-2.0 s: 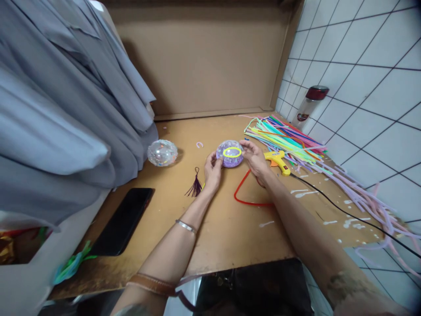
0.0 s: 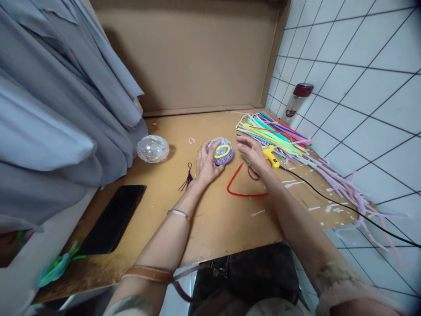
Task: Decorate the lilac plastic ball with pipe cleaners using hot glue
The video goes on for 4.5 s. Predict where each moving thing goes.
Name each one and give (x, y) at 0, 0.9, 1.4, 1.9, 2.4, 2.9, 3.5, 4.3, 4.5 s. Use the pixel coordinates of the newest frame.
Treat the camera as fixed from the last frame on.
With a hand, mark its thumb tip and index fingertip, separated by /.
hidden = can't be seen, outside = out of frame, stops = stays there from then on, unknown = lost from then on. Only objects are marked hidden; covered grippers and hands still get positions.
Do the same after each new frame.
red-handled scissors: (253, 170) (251, 158) (242, 153) (242, 153) (241, 155) stops
right hand: (237, 146)/(235, 139) (250, 161)/(249, 152) (243, 156)/(236, 151) (246, 155)/(236, 153) (246, 156)/(235, 154) (247, 156)/(235, 154) (246, 156)/(238, 154) (242, 160)/(234, 158) (244, 157)/(236, 156)

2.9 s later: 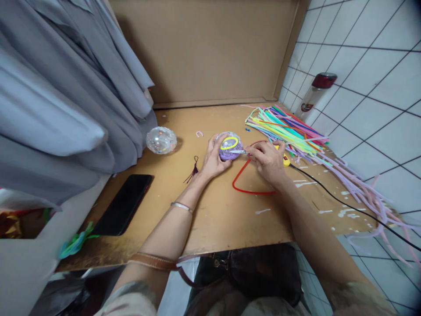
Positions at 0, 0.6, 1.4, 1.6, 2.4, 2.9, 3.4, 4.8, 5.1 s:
red-handled scissors: (249, 150) (250, 150) (249, 155) (251, 152) (252, 151) (253, 151) (252, 152) (251, 168) (251, 169)
right hand: (255, 152)/(243, 149) (255, 152)/(245, 150) (250, 156)/(241, 154) (252, 153)/(244, 152) (255, 153)/(247, 152) (256, 152)/(248, 149) (254, 152)/(247, 151) (254, 170)/(249, 168) (253, 163)/(248, 165)

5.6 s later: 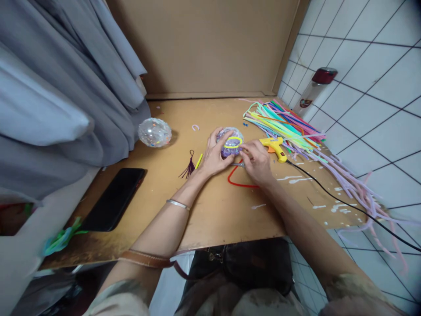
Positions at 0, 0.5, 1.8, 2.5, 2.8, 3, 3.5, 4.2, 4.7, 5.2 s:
right hand: (241, 151)/(234, 148) (238, 150)/(237, 153) (240, 151)/(239, 153) (238, 151)/(238, 154) (240, 151)/(240, 155) (241, 152)/(240, 155) (240, 152)/(237, 152) (241, 149)/(242, 139) stops

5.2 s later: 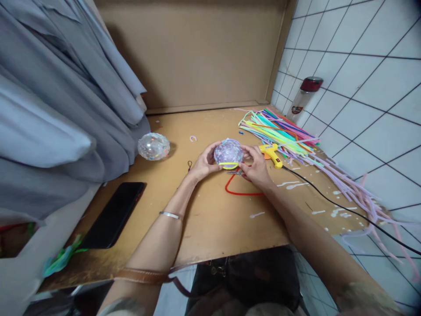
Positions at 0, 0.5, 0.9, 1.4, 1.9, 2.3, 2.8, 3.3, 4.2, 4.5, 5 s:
left hand: (226, 168)/(223, 143) (225, 173)/(230, 144) (233, 175)/(235, 145) (227, 148)/(227, 141) (230, 159)/(224, 138) (235, 166)/(224, 138) (236, 171)/(226, 139) (232, 169)/(227, 140) (230, 166)/(227, 142) stops

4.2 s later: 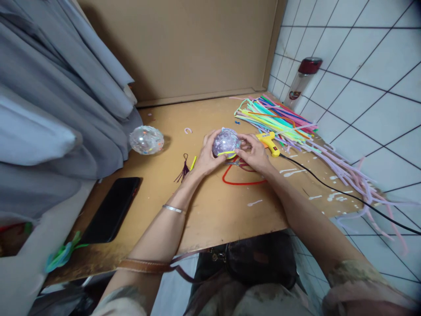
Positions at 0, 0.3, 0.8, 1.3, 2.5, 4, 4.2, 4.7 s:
left hand: (226, 156)/(222, 131) (227, 155)/(222, 132) (226, 153)/(219, 132) (221, 151)/(221, 131) (223, 157)/(220, 128) (219, 151)/(215, 136) (218, 149)/(212, 137) (215, 139)/(216, 133)
right hand: (234, 151)/(234, 137) (234, 152)/(235, 138) (236, 150)/(237, 144) (234, 152)/(239, 144) (236, 151)/(240, 143) (238, 150)/(237, 143) (240, 148)/(238, 143) (236, 146)/(236, 140)

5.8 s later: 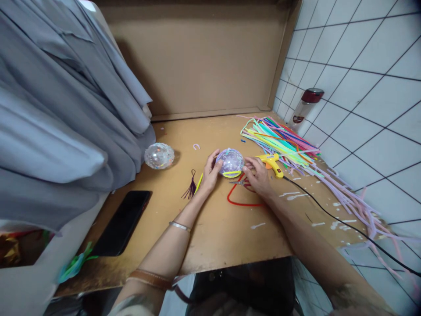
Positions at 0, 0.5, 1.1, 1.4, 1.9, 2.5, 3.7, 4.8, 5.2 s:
red pipe cleaner: (233, 203) (233, 203) (233, 203) (233, 203) (233, 201) (244, 168) (240, 159) (236, 160) (237, 160)
left hand: (222, 160)/(220, 151) (223, 162)/(221, 152) (223, 163)/(221, 152) (222, 162)/(221, 151) (222, 162)/(219, 152) (224, 169)/(229, 159) (222, 162)/(224, 164) (217, 160)/(217, 166) (222, 165)/(218, 170)
right hand: (244, 167)/(242, 160) (260, 153)/(256, 152) (271, 137)/(270, 134) (281, 138)/(279, 136) (237, 201)/(234, 202) (248, 168)/(245, 169) (256, 155)/(257, 159) (251, 160)/(249, 165) (252, 159)/(249, 163)

